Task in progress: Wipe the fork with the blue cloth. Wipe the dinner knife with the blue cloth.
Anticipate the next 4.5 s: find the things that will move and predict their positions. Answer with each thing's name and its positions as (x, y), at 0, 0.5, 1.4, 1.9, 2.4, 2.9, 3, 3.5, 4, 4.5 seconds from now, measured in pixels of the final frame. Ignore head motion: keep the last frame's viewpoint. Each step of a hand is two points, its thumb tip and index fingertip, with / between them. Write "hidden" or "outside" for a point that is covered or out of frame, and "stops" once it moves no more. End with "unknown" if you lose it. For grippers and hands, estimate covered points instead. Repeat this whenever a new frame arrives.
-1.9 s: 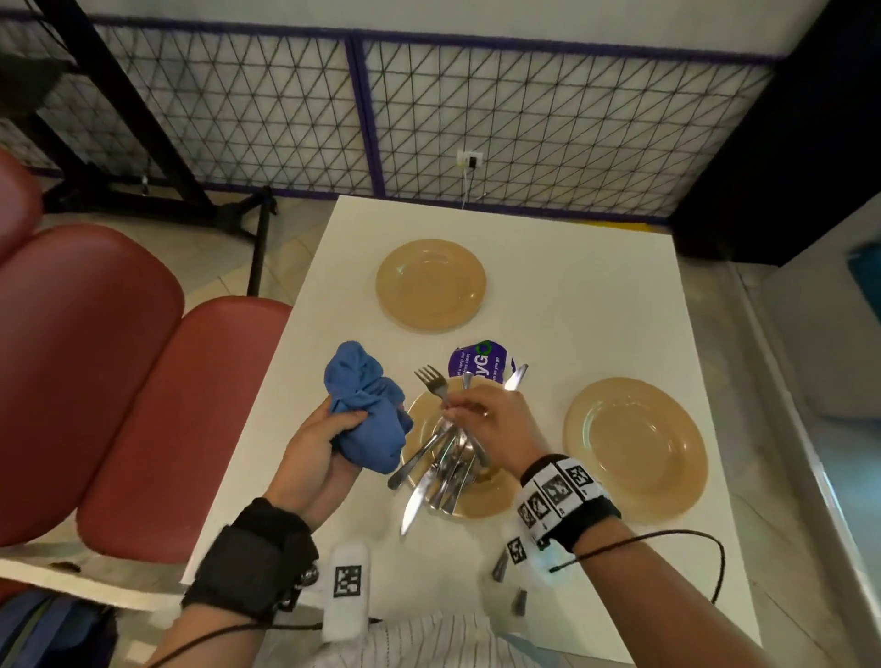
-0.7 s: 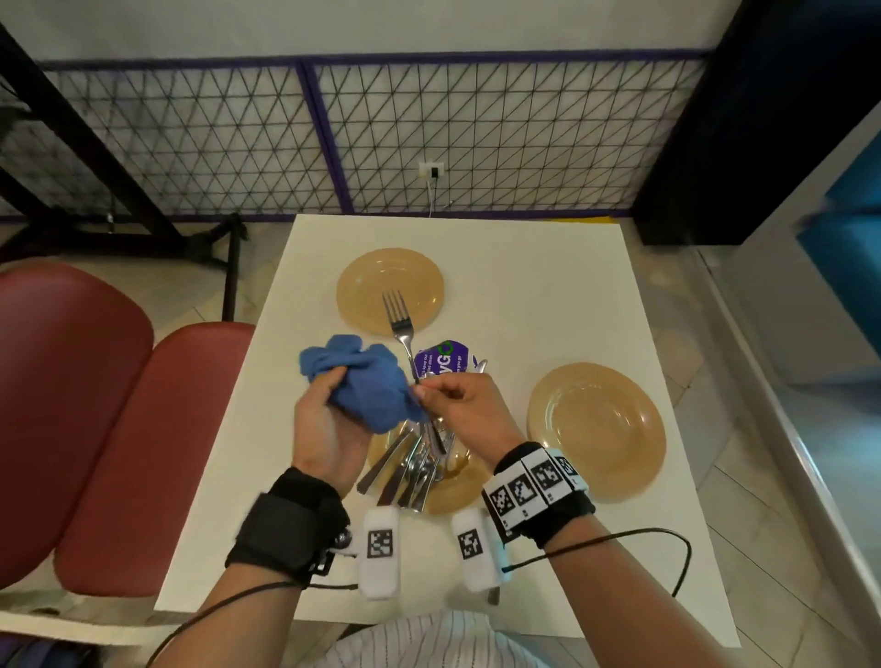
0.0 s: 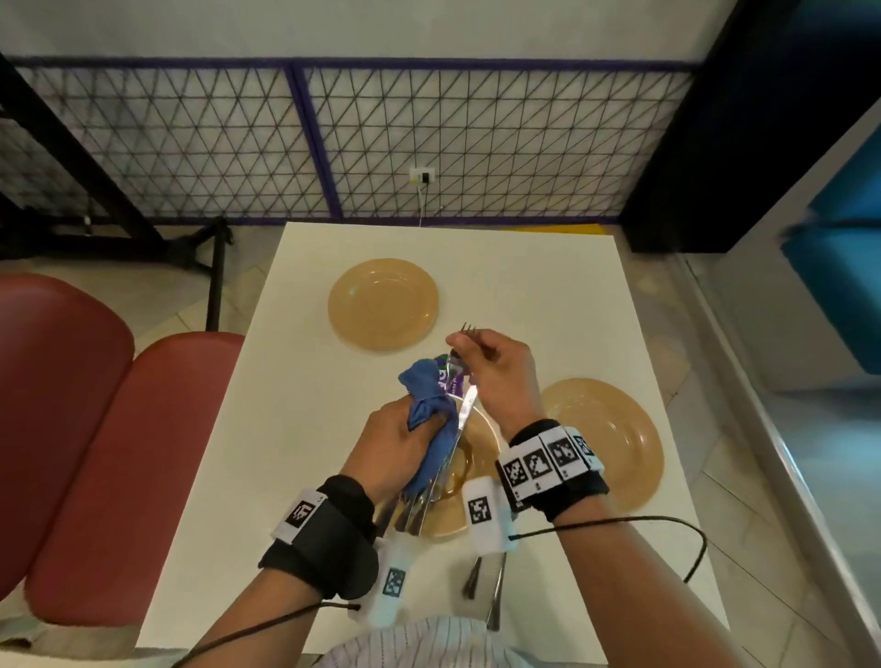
blue cloth: (429, 417) (441, 468) (345, 507) (318, 512) (289, 490) (299, 477) (304, 478) (386, 404) (450, 444) (424, 484)
metal fork: (449, 383) (493, 385) (507, 547) (503, 564) stops
metal dinner knife: (456, 427) (456, 427) (456, 427) (456, 427) (456, 427) (433, 427) (433, 427) (439, 393) (478, 389) (511, 363)
left hand: (439, 411)/(442, 424) (455, 451)/(459, 454) (353, 470)/(354, 471) (325, 472)/(327, 469) (286, 439)/(306, 448) (269, 423)/(312, 436) (274, 427)/(316, 437) (385, 416)/(394, 409) (457, 456)/(456, 420) (431, 483)/(436, 455)
right hand: (458, 338)/(450, 342) (524, 335)/(515, 334) (515, 481)/(509, 484) (502, 458)/(503, 441) (441, 420)/(462, 442) (443, 437)/(454, 454) (447, 443)/(454, 454) (442, 409)/(441, 416) (468, 395)/(470, 405) (498, 360)/(493, 370)

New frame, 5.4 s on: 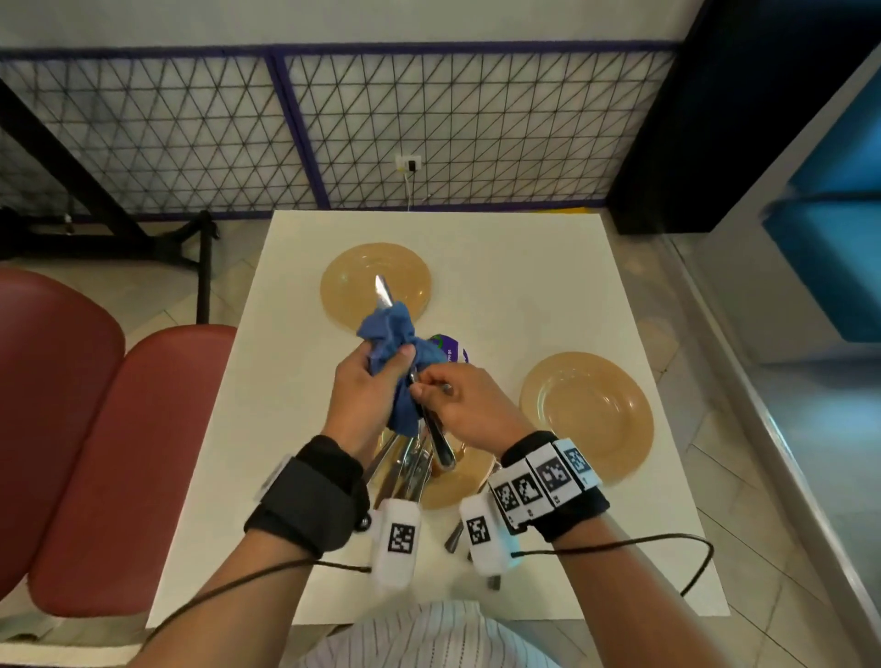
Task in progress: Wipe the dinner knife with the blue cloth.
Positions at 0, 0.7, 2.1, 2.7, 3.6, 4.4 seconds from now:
blue cloth: (398, 358) (411, 387) (532, 463) (472, 496) (371, 470) (291, 453)
metal dinner knife: (413, 375) (423, 405) (537, 441) (587, 467) (519, 515) (512, 517)
left hand: (405, 345)/(411, 346) (428, 377)/(433, 377) (545, 478)/(536, 474) (479, 512)/(480, 492) (383, 463)/(382, 453) (304, 447)/(308, 437)
right hand: (411, 385)/(417, 406) (424, 418)/(423, 432) (568, 412)/(555, 421) (637, 436)/(625, 438) (556, 492)/(550, 519) (375, 431)/(387, 448)

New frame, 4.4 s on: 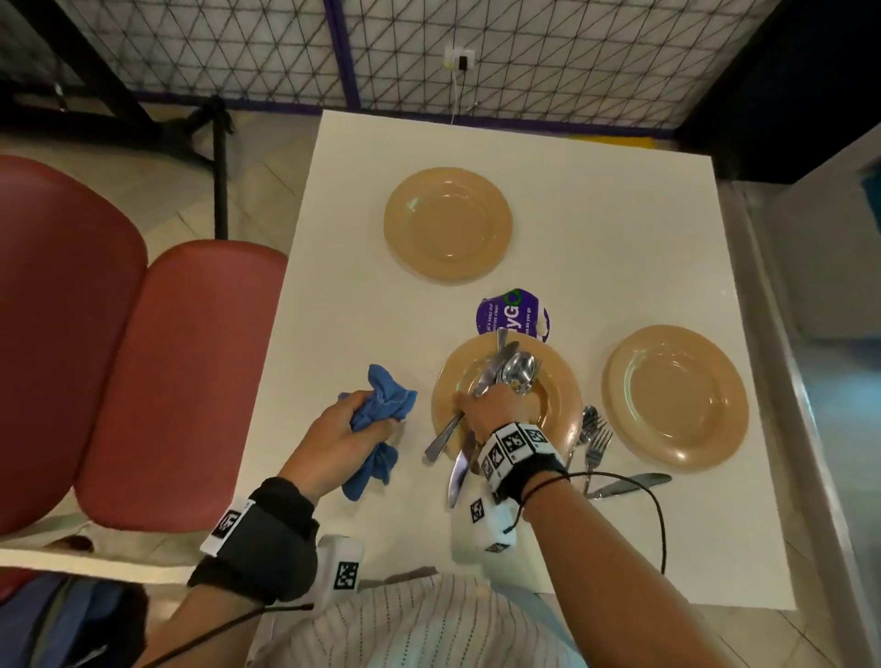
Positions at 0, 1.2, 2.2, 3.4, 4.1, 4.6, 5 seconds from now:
blue cloth: (377, 423) (512, 325) (647, 438) (489, 479) (434, 451) (416, 415) (426, 428)
metal dinner knife: (471, 402) (542, 430) (670, 431) (637, 494) (596, 488) stops
metal fork: hidden hidden hidden hidden (502, 422) (502, 422) (534, 430)
left hand: (392, 418)/(394, 405) (520, 297)/(520, 312) (665, 440)/(666, 448) (505, 483)/(503, 477) (450, 449)/(442, 445) (423, 422)/(425, 410) (435, 429)/(440, 403)
right hand: (453, 396)/(465, 415) (521, 426)/(539, 449) (688, 378)/(669, 398) (674, 475)/(670, 481) (624, 459)/(616, 484) (497, 426)/(502, 445) (534, 437)/(529, 448)

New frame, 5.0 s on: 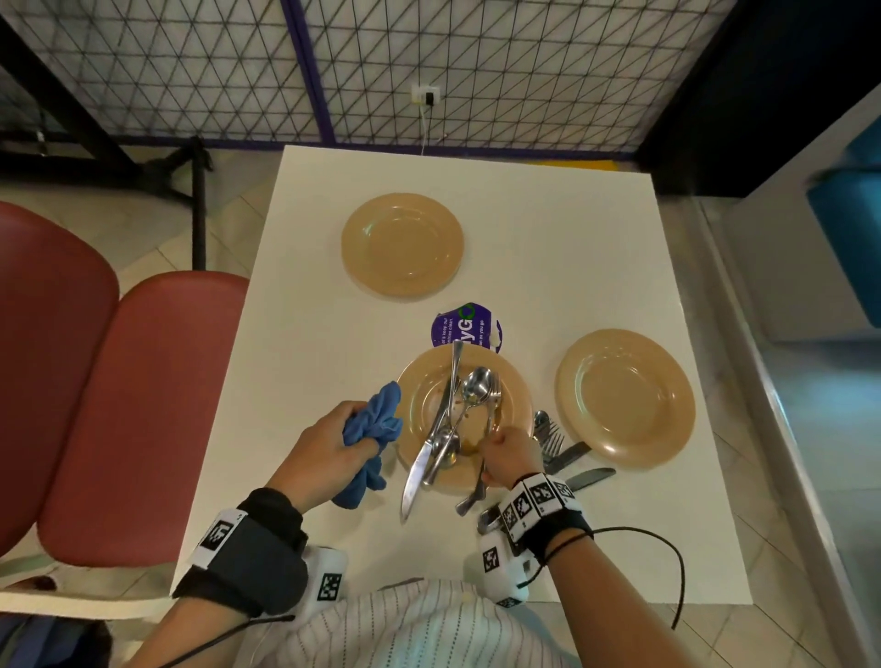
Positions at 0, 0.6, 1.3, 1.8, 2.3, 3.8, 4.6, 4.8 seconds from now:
blue cloth: (369, 437) (450, 377) (400, 299) (485, 393) (531, 420) (366, 431) (383, 399) (415, 371)
metal fork: (487, 438) (470, 436) (514, 412) (481, 409) (549, 406) (518, 478) hidden hidden
metal spoon: (456, 424) (456, 424) (456, 424) (456, 424) (456, 424) (456, 424) (474, 424) (478, 416)
left hand: (377, 438)/(383, 412) (460, 368)/(466, 362) (389, 278)/(392, 266) (494, 377)/(497, 389) (547, 420)/(541, 433) (369, 451)/(371, 420) (374, 371)/(387, 348) (398, 345)/(416, 323)
right hand: (485, 444)/(482, 455) (473, 432)/(467, 441) (518, 427)/(511, 441) (536, 390)/(523, 398) (588, 382)/(563, 384) (511, 431)/(507, 437) (476, 424)/(468, 434) (476, 411)/(472, 425)

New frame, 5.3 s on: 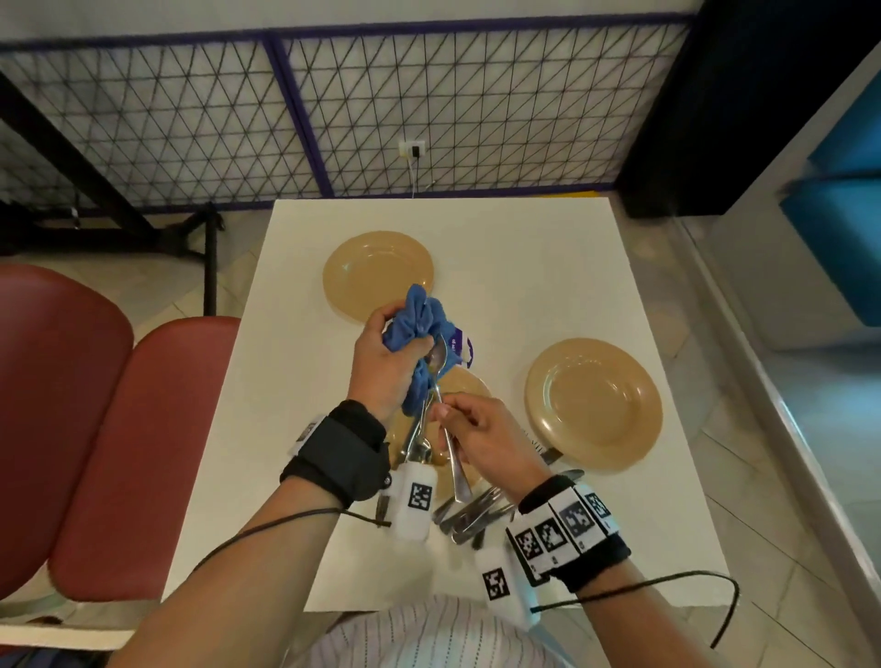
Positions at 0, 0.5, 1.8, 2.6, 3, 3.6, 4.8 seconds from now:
blue cloth: (420, 339) (440, 357) (490, 403) (398, 462) (347, 475) (303, 453) (358, 385)
metal spoon: (446, 423) (463, 409) (487, 398) (514, 462) (503, 486) hidden hidden
metal dinner knife: (411, 437) (411, 437) (411, 437) (411, 437) (411, 437) (401, 444) (372, 395)
left hand: (426, 344)/(415, 314) (451, 367)/(438, 348) (500, 404)/(491, 420) (411, 460)/(411, 455) (357, 469)/(356, 459) (313, 445)/(315, 436) (362, 365)/(363, 355)
right hand: (441, 408)/(433, 425) (456, 390)/(457, 414) (522, 360)/(511, 368) (567, 444)/(556, 446) (549, 460)/(547, 462) (403, 463)/(391, 453) (374, 392)/(380, 415)

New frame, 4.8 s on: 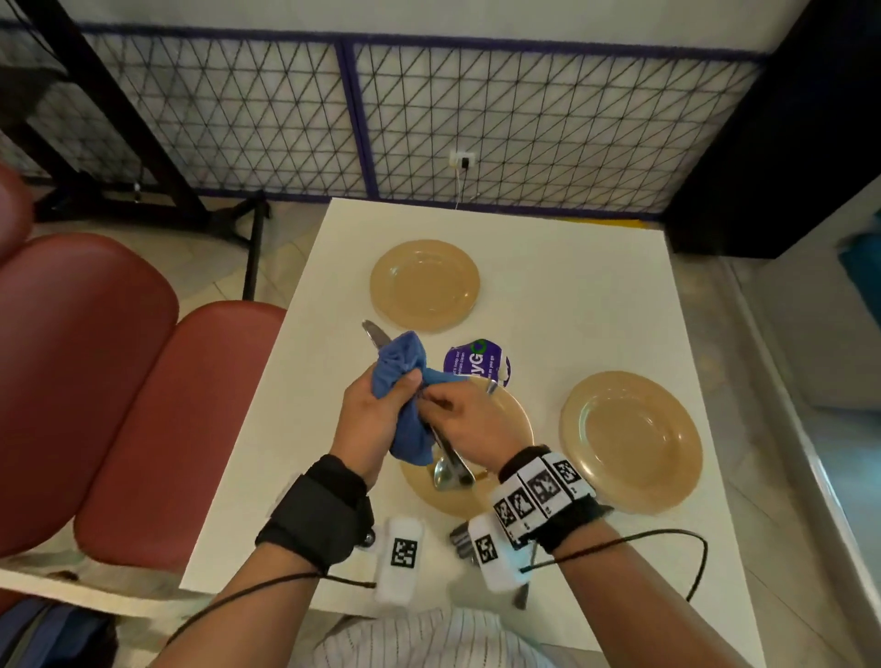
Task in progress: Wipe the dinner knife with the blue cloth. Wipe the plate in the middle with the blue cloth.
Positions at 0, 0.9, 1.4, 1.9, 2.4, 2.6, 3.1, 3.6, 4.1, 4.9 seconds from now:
blue cloth: (407, 394) (476, 412) (515, 446) (536, 470) (553, 489) (490, 498) (391, 464) (356, 452) (332, 448) (453, 407)
metal dinner knife: (420, 405) (625, 477) (610, 509) (664, 500) (671, 529) (653, 516) (570, 532) hidden hidden hidden
metal spoon: (452, 455) (452, 455) (452, 455) (452, 455) (452, 455) (452, 455) (452, 455) (452, 455) (470, 435) (480, 451)
left hand: (414, 374)/(415, 365) (466, 378)/(489, 385) (529, 440)/(527, 437) (550, 483)/(546, 480) (559, 507)/(550, 507) (507, 497)/(508, 488) (406, 450)/(401, 448) (373, 422)/(370, 429) (333, 418)/(340, 431) (447, 383)/(439, 366)
right hand: (423, 403)/(427, 427) (516, 428)/(501, 443) (556, 416)/(541, 409) (620, 434)/(601, 442) (635, 468)/(620, 473) (662, 486)/(650, 486) (598, 512)/(589, 525) (532, 453)/(529, 463) (474, 443)/(454, 427) (472, 445)/(469, 444)

